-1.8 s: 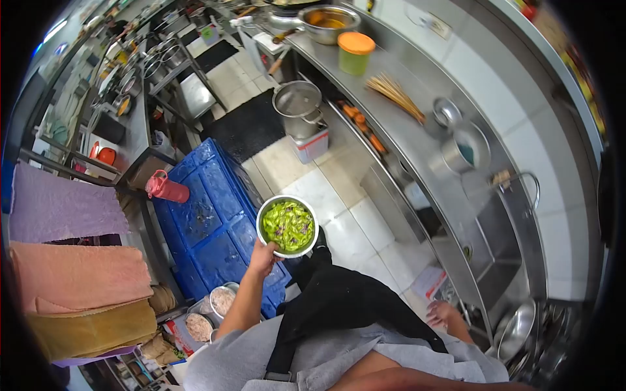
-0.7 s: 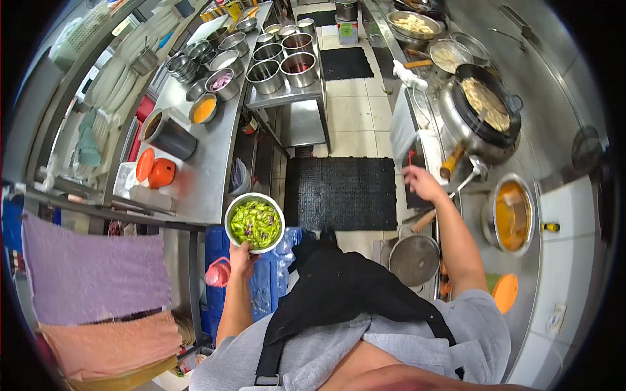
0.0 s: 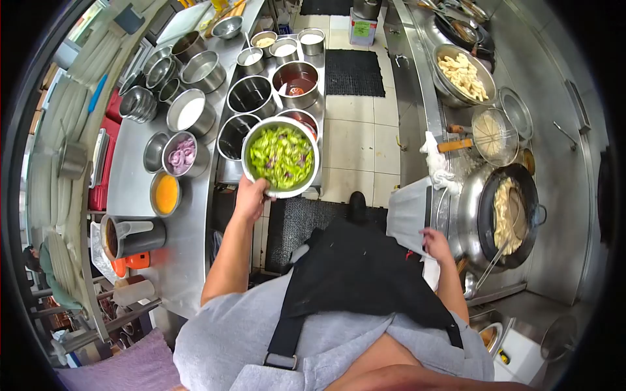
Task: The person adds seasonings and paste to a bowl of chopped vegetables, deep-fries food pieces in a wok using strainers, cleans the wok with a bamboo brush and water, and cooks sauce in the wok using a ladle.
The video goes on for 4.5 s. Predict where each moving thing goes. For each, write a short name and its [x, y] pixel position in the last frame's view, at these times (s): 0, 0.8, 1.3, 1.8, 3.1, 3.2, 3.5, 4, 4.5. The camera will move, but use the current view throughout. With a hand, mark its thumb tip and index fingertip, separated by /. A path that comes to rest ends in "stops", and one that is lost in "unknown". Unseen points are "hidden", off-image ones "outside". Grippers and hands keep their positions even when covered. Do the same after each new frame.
steel bowl of chopped green peppers: [281, 156] [282, 67] [264, 69] [270, 67] [273, 62] [272, 63] [271, 61] [269, 62] [275, 62]
long metal spoon: hidden [251, 25] [253, 36] [253, 16] [288, 14] [288, 11] [289, 11] outside [285, 0]
left hand: [268, 185]/[266, 165] [281, 81]/[276, 77] [275, 72]/[260, 77] [284, 67]/[271, 75] [284, 66]/[273, 72] [282, 68]/[272, 73] [280, 67]/[269, 71] [279, 68]/[266, 72] [284, 68]/[273, 72]
right hand: [426, 240]/[419, 233] [352, 45]/[348, 46] [244, 35]/[246, 37] [256, 23]/[253, 26] [295, 23]/[294, 27] [296, 20]/[295, 23] [297, 19]/[297, 23] [293, 9]/[292, 13] [293, 8]/[292, 12]

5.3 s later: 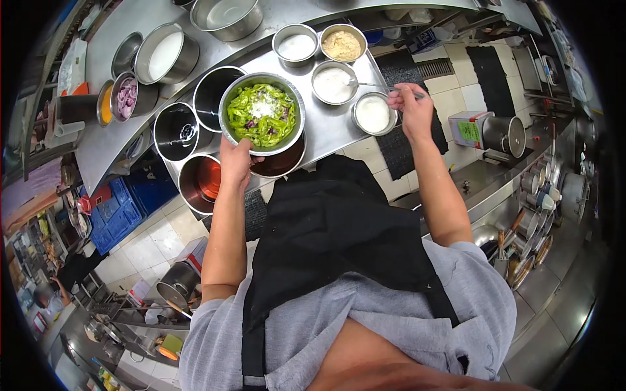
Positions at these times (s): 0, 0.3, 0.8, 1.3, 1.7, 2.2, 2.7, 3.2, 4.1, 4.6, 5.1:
steel bowl of chopped green peppers: [261, 113] [264, 107] [270, 104] [233, 138] [228, 134] [235, 123] [234, 122] [235, 117] [242, 97] [221, 133] [225, 111]
long metal spoon: [381, 87] [376, 87] [352, 61] [306, 45] [320, 46] [328, 47] [329, 45] [326, 45] [331, 37] [301, 43] [327, 36]
left hand: [250, 143]/[245, 125] [254, 136]/[248, 118] [256, 131]/[251, 112] [226, 167]/[219, 149] [222, 165]/[215, 148] [226, 154]/[221, 137] [226, 153]/[221, 136] [227, 147]/[221, 129] [235, 124]/[228, 108] [216, 162]/[209, 146] [218, 141]/[211, 123]
right hand: [403, 87]/[395, 87] [399, 87]/[391, 88] [372, 61]/[362, 63] [313, 41]/[311, 44] [337, 40]/[331, 43] [348, 44]/[342, 45] [349, 43]/[343, 45] [351, 44]/[344, 45] [354, 31]/[347, 35] [316, 34]/[312, 37] [353, 32]/[347, 35]

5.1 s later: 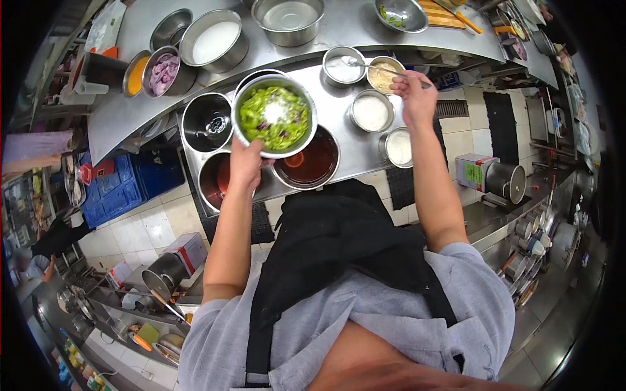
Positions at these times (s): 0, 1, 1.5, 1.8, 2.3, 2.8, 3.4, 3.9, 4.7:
steel bowl of chopped green peppers: [274, 115] [285, 113] [308, 117] [314, 118] [306, 130] [337, 124] [353, 121] [339, 121] [345, 120]
long metal spoon: [384, 69] [424, 91] [435, 129] [416, 97] [421, 158] [423, 165] [427, 152] [426, 163] [432, 158]
left hand: [262, 143]/[256, 124] [272, 143]/[264, 120] [291, 144]/[287, 123] [297, 145]/[293, 124] [289, 157]/[285, 134] [317, 144]/[318, 122] [333, 136]/[333, 115] [317, 138]/[319, 119] [323, 136]/[324, 113]
right hand: [408, 72]/[402, 73] [443, 98]/[435, 96] [454, 139]/[447, 135] [437, 107]/[432, 105] [439, 164]/[433, 164] [444, 174]/[437, 171] [461, 167]/[451, 163] [445, 170]/[438, 169] [461, 168]/[453, 165]

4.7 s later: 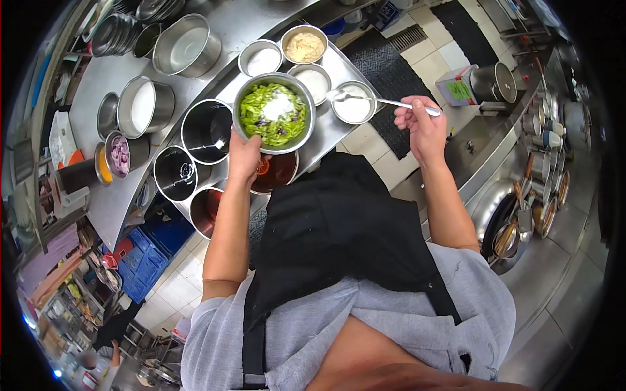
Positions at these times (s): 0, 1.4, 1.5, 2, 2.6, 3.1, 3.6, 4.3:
steel bowl of chopped green peppers: [274, 112] [256, 85] [253, 94] [209, 146] [188, 195] [166, 244] [163, 260] [177, 221]
long metal spoon: [382, 101] [340, 36] [350, 28] [327, 85] [353, 61] [338, 72] [321, 84] [343, 80]
left hand: [261, 138]/[252, 117] [254, 109]/[245, 96] [252, 118]/[243, 104] [222, 172]/[212, 158] [212, 210]/[197, 209] [186, 247]/[177, 245] [179, 267]/[165, 255] [191, 239]/[175, 223]
right hand: [414, 96]/[403, 97] [366, 30]/[356, 33] [380, 31]/[368, 31] [334, 74]/[332, 77] [380, 48]/[377, 36] [387, 79]/[393, 66] [316, 83]/[320, 80] [346, 77]/[347, 81]

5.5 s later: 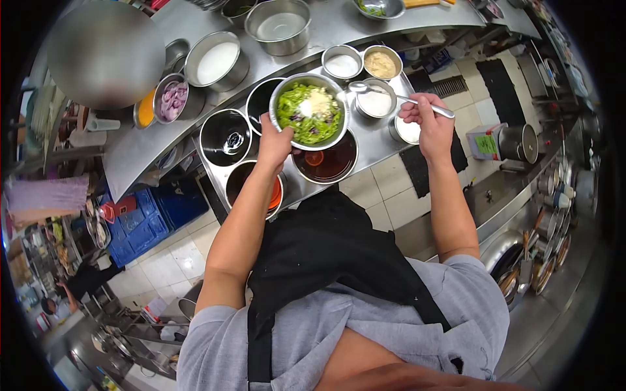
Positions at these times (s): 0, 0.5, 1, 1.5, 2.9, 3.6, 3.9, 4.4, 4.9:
steel bowl of chopped green peppers: [309, 111] [162, 154] [123, 175] [116, 157] stops
long metal spoon: [399, 98] [306, 139] [216, 189] hidden hidden hidden hidden hidden hidden
purple towel: [47, 194] [47, 194] [47, 194] [47, 194] [17, 189] [20, 185] stops
left hand: [291, 130]/[280, 115] [158, 180]/[151, 173] [119, 187]/[120, 188] [74, 187]/[73, 181] [17, 190]/[16, 185] [21, 163]/[22, 159] [23, 162]/[24, 159] [23, 157]/[24, 157] [21, 167]/[22, 166]
right hand: [424, 95]/[413, 97] [414, 116]/[426, 108] [190, 216]/[189, 196] [145, 208]/[144, 202] [35, 187]/[34, 190] [35, 166]/[34, 167] [35, 163]/[35, 164] stops

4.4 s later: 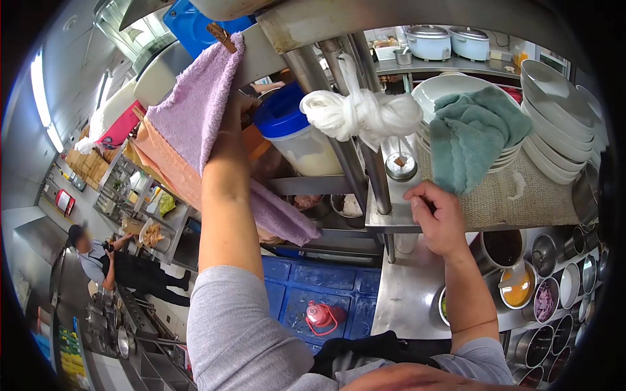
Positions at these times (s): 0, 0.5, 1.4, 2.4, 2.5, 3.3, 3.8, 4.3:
long metal spoon: hidden hidden [386, 245] [409, 371] [418, 370] [455, 335] [470, 318] [491, 307]
glass jar of red paste: hidden [243, 117] [234, 185] [402, 364] [410, 361] [448, 326] [448, 315] [448, 304]
purple towel: [199, 108] [199, 119] [179, 142] [283, 216] stops
left hand: [255, 99]/[255, 103] [241, 107]/[241, 109] [223, 160]/[215, 153] [405, 375]/[404, 351] [414, 374]/[413, 349] [453, 341]/[452, 316] [442, 327]/[452, 304] [442, 317]/[451, 294]
right hand: [414, 200]/[409, 199] [413, 199]/[410, 199] [399, 243]/[390, 241] [408, 371]/[412, 362] [419, 367]/[425, 360] [490, 331]/[487, 329] [484, 316]/[484, 319] [503, 312]/[502, 318]

